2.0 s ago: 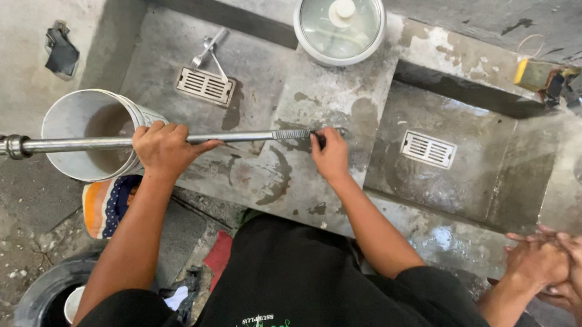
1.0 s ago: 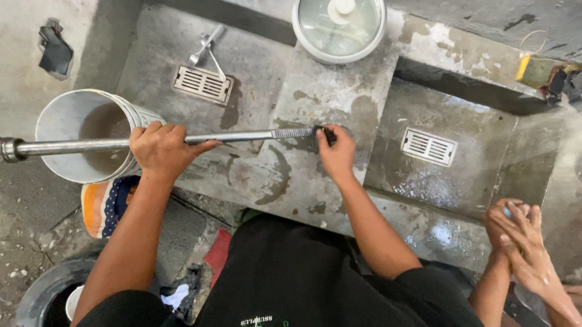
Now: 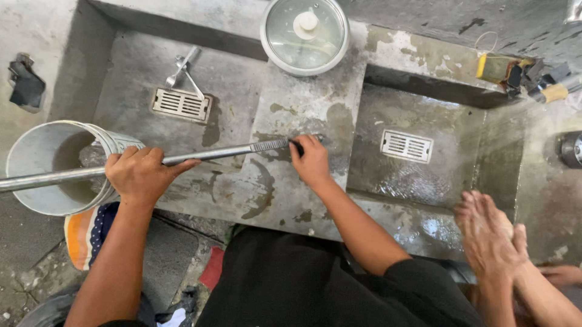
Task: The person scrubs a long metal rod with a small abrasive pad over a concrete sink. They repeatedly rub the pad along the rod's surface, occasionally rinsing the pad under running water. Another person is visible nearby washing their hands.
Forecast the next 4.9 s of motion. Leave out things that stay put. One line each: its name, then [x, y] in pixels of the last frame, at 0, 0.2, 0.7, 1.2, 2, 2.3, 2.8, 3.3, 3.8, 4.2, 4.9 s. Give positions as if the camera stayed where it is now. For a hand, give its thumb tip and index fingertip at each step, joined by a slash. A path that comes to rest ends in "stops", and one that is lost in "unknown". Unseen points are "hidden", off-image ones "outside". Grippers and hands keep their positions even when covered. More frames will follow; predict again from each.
small black abrasive pad: [297, 147] [295, 141] [298, 151] [298, 150] [312, 154] [305, 147] [300, 141] [299, 137] [301, 145] [301, 144] [300, 140]

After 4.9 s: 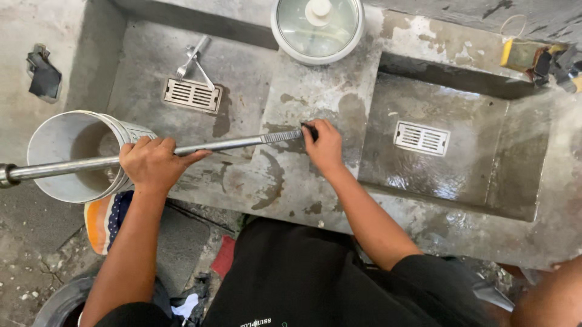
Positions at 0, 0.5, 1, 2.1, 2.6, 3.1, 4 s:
small black abrasive pad: [311, 131] [315, 141] [313, 134] [314, 138] [325, 133] [316, 130] [314, 132]

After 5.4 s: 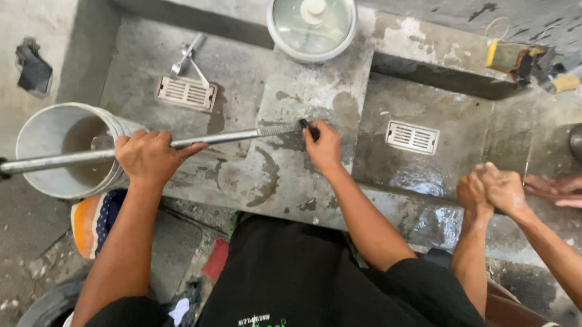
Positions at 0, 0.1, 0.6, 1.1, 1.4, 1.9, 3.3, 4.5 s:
right hand: [304, 129]/[312, 128] [304, 128]/[311, 127] [301, 122]/[307, 119] [302, 123]/[308, 121] [302, 123]/[308, 121] [301, 123]/[307, 121] [297, 127]/[303, 125] [297, 125]/[301, 122]

